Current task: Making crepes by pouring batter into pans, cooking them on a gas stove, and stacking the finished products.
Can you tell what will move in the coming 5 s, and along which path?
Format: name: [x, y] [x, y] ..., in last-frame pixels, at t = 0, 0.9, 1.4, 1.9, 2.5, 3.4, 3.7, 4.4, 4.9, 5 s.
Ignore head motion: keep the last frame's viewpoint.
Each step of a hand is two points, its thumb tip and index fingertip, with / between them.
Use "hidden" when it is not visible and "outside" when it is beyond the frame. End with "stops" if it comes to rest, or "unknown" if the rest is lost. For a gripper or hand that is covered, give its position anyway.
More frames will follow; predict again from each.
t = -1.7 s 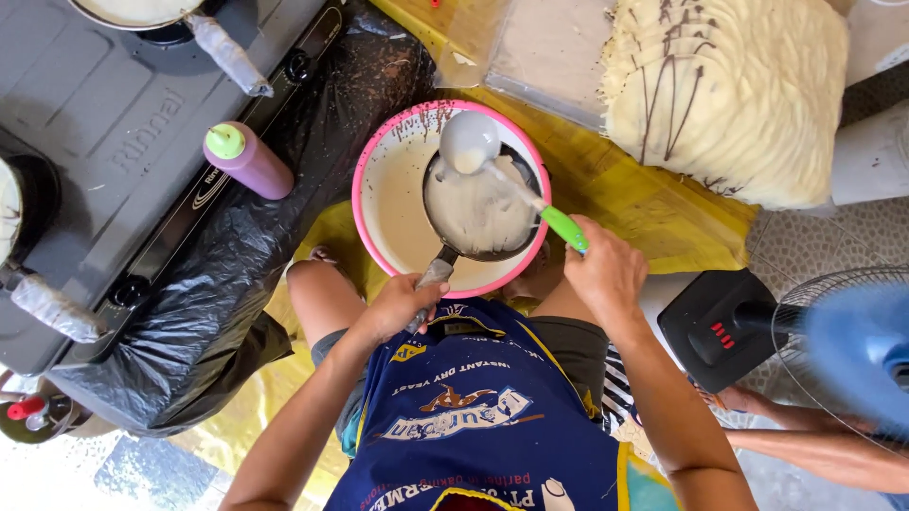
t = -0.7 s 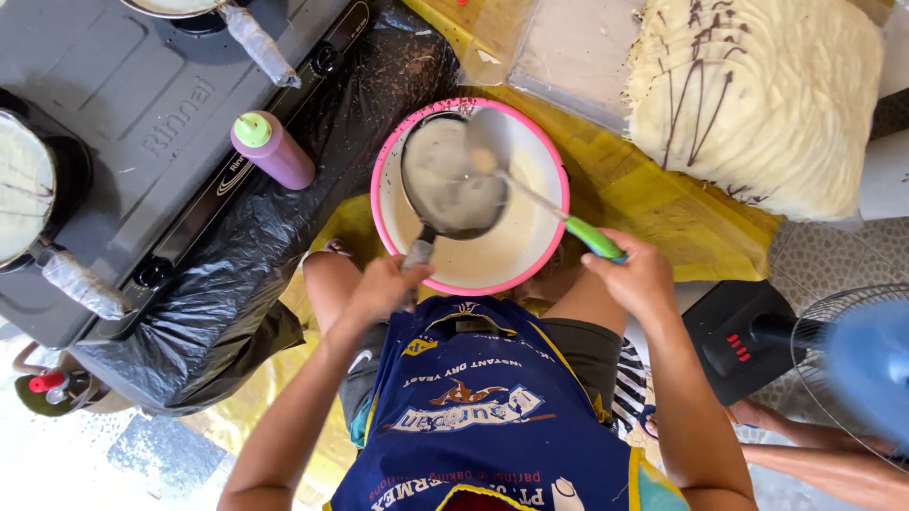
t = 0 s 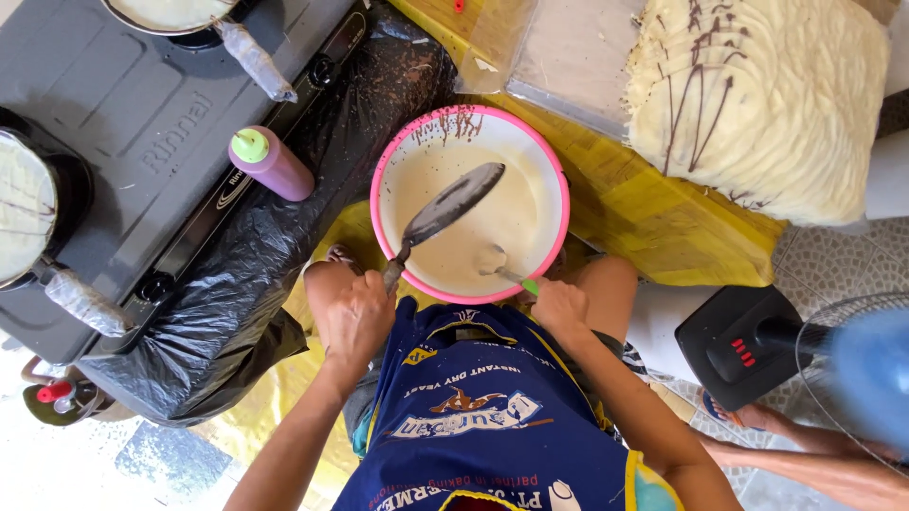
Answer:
black frying pan with wrapped handle: [454, 203] [434, 172] [476, 182] [483, 196] [419, 193] [358, 128] outside outside stops
black frying pan with wrapped handle: [170, 11] [170, 11] [170, 11] [170, 11] [170, 11] outside outside outside outside outside
ladle with green handle: [514, 277] [528, 289] stops
crepe with chocolate stripes: [170, 11] [170, 11] [170, 11] [170, 11] [170, 11] outside outside outside outside outside
crepe with chocolate stripes: hidden hidden hidden hidden [422, 194] [358, 128] outside outside stops
left hand: [404, 284]/[375, 296] [384, 274]/[361, 275] [401, 284]/[370, 284] [412, 302]/[378, 299] [397, 285]/[395, 297] [371, 213]/[379, 246] [269, 47]/[290, 69] [214, 47]/[267, 53] [358, 192]/[405, 205] [368, 206]/[407, 217]
right hand: [542, 302]/[539, 294] [524, 95]/[524, 77] [513, 181]/[519, 161] [526, 184]/[528, 182] [648, 393]/[653, 399] [217, 3]/[218, 29] [434, 8]/[411, 10] [715, 64]/[712, 59] [750, 39]/outside [747, 33]/outside

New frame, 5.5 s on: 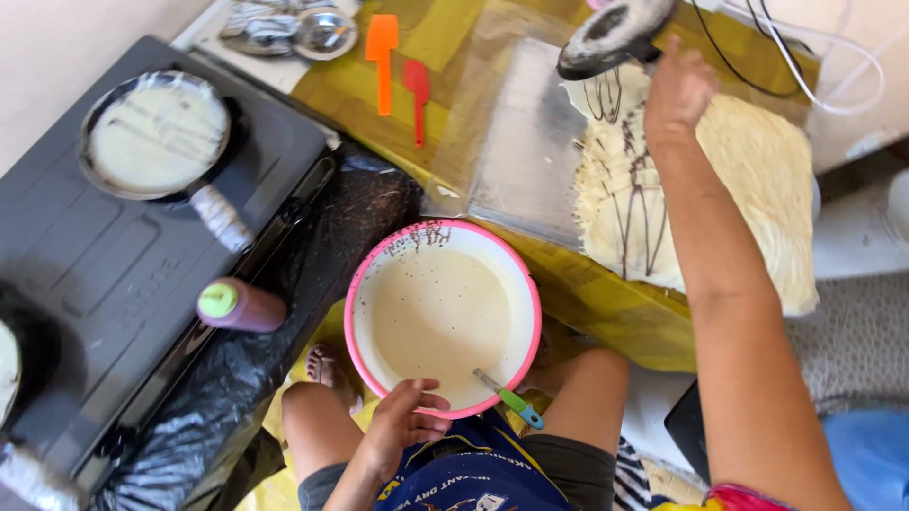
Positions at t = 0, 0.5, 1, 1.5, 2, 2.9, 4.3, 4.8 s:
black frying pan with wrapped handle: [615, 35] [590, 32] [497, 10] outside outside outside [494, 80] [272, 244]
crepe with chocolate stripes: [602, 95] [598, 90] [606, 53] [598, 82] [603, 76] [634, 103] stops
left hand: [417, 382]/[437, 384] [447, 385]/[458, 395] [536, 150]/[502, 128] [544, 50]/[525, 48] [595, 54]/[587, 37] [595, 60]/[596, 33] [516, 220]/[504, 219] [364, 366]/[356, 377]
right hand: [684, 80]/[677, 37] [656, 97]/[647, 46] [555, 101]/[516, 133] [633, 44]/[651, 54] [625, 46]/[626, 42] [740, 69]/[746, 60] [850, 295]/[822, 300] [499, 401]/[519, 361]

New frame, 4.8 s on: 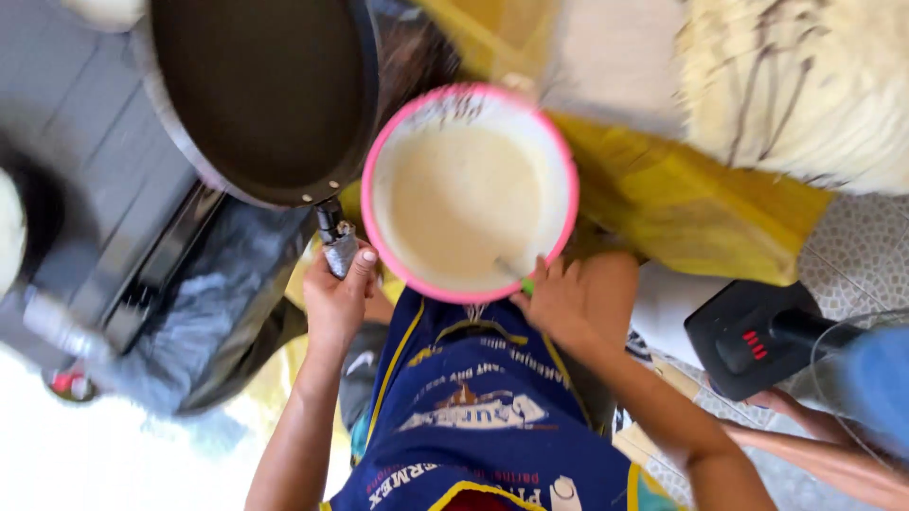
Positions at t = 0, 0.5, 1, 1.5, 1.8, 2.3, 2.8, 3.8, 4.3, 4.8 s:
black frying pan with wrapped handle: [259, 85] outside [338, 257] [439, 237] [415, 223] [27, 350] [383, 222] [399, 193] [405, 173] [468, 209]
ladle with green handle: [518, 278] [525, 288] [532, 300] [532, 300] [532, 300] [532, 300] [518, 274] [495, 229] [480, 218] [501, 236]
purple squeeze bottle with green cap: [259, 164] [259, 164] [437, 267] [519, 243] [520, 232] [247, 171] stops
left hand: [377, 248]/[369, 259] [233, 440]/[249, 438] [359, 359]/[364, 379] [427, 336]/[426, 354] [407, 332]/[410, 348] [235, 425]/[247, 416] [382, 329]/[376, 364] [383, 275]/[386, 300] [413, 290]/[433, 304] [435, 272]/[440, 300]
right hand: [517, 295]/[542, 258] [259, 229]/[286, 129] [385, 307]/[404, 234] [479, 275]/[512, 234] [460, 251]/[509, 215] [229, 217]/[248, 141] [544, 274]/[550, 281] [572, 275]/[559, 249] [572, 270]/[554, 243] [567, 283]/[560, 252]

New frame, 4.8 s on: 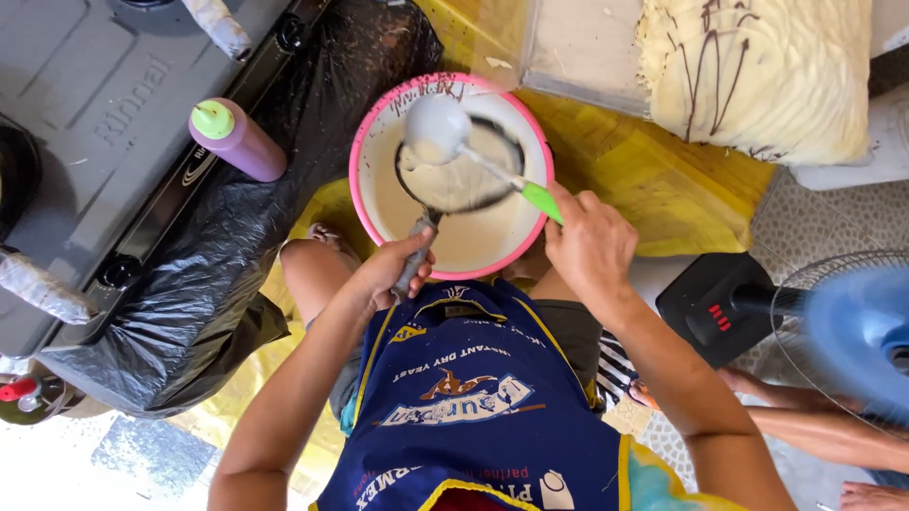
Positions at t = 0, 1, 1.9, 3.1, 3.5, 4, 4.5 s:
black frying pan with wrapped handle: [459, 165] [497, 175] [440, 181] outside outside hidden hidden
black frying pan with wrapped handle: [36, 284] [36, 284] [36, 284] outside [363, 32] outside outside
ladle with green handle: [497, 170] [514, 164] [501, 243] [523, 258] stops
crepe with chocolate stripes: outside outside outside outside [357, 31] outside outside
left hand: [429, 227]/[433, 258] [442, 269]/[441, 292] [374, 263]/[359, 274] [130, 233]/[164, 248] outside/[58, 260] unknown
right hand: [558, 220]/[550, 189] [560, 218]/[565, 188] [526, 262]/[526, 259] outside [474, 170]/[432, 155] [736, 19]/outside outside

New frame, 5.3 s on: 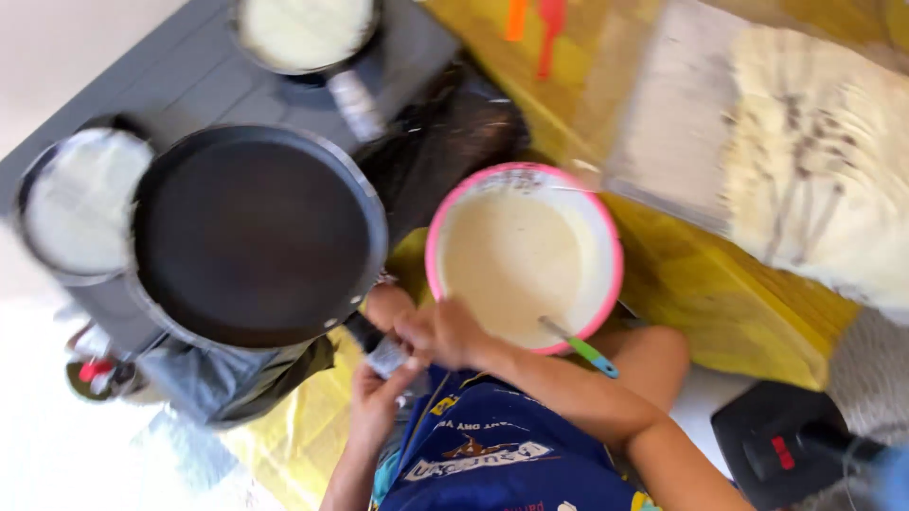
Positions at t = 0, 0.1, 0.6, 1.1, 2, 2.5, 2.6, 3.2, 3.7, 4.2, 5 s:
black frying pan with wrapped handle: [257, 237] [183, 285] [338, 264] [526, 277] [130, 293] [442, 260] [463, 266] [491, 247] [466, 227] [472, 204] [551, 280]
ladle with green handle: [579, 346] [579, 346] [579, 346] [579, 346] [579, 346] [566, 332] [563, 314] [590, 299] [577, 246] [560, 274] [595, 267]
purple squeeze bottle with green cap: [348, 201] [348, 201] [452, 243] [597, 346] [339, 202] stops
left hand: [416, 366]/[410, 350] [362, 386]/[349, 374] [381, 377]/[378, 398] [499, 378]/[493, 382] [297, 413]/[301, 410] [431, 370]/[419, 398] [443, 361]/[429, 395] [449, 313]/[439, 334] [435, 300]/[438, 327] [472, 329]/[474, 339] [496, 351]/[480, 362]
right hand: [399, 339]/[424, 343] [392, 250]/[409, 243] [417, 269]/[445, 209] [569, 360]/[582, 322] [327, 232]/[347, 178] [582, 345]/[587, 358] [593, 324]/[593, 333] [654, 350]/[653, 321] [644, 318]/[640, 287] [655, 354]/[637, 324] [647, 343]/[656, 315]

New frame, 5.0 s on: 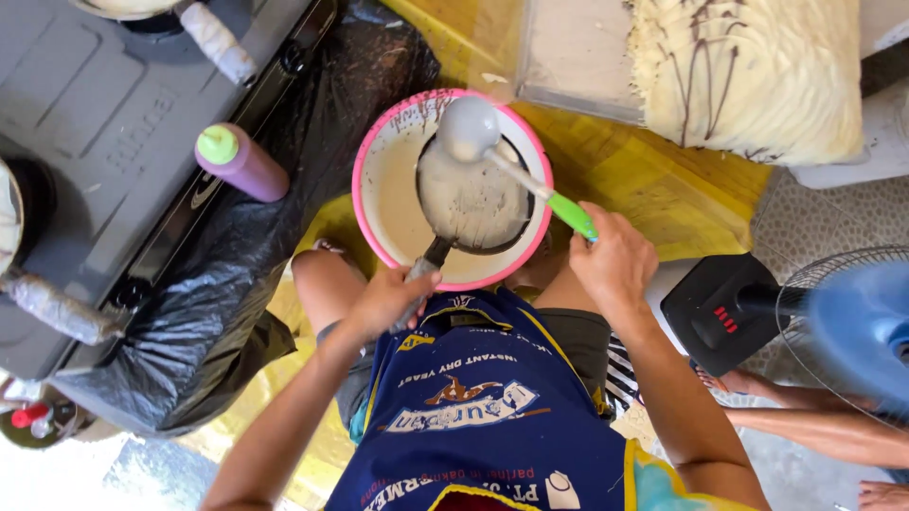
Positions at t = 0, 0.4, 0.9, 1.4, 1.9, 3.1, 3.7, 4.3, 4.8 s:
black frying pan with wrapped handle: [135, 7] [135, 7] [135, 7] [135, 7] [135, 7] outside outside outside outside
black frying pan with wrapped handle: [474, 193] [489, 181] [441, 180] [449, 190] [438, 175] outside outside stops
ladle with green handle: [521, 176] [549, 157] [563, 174] [508, 256] [508, 256] [529, 267] stops
crepe with chocolate stripes: [135, 6] [135, 6] [135, 6] [135, 6] [135, 6] outside outside outside outside
left hand: [438, 278]/[426, 294] [459, 295]/[457, 310] [410, 280]/[404, 287] [387, 272]/[366, 284] [399, 269]/[373, 277] [224, 21]/[229, 36] [351, 157]/[392, 181] [460, 237]/[473, 249] [460, 200]/[433, 162]
right hand: [580, 235]/[584, 206] [613, 227]/[608, 192] [614, 233]/[622, 208] [534, 280]/[532, 267] [512, 221]/[516, 209] [614, 114]/[576, 107] [726, 22]/outside outside [491, 123]/[477, 135]

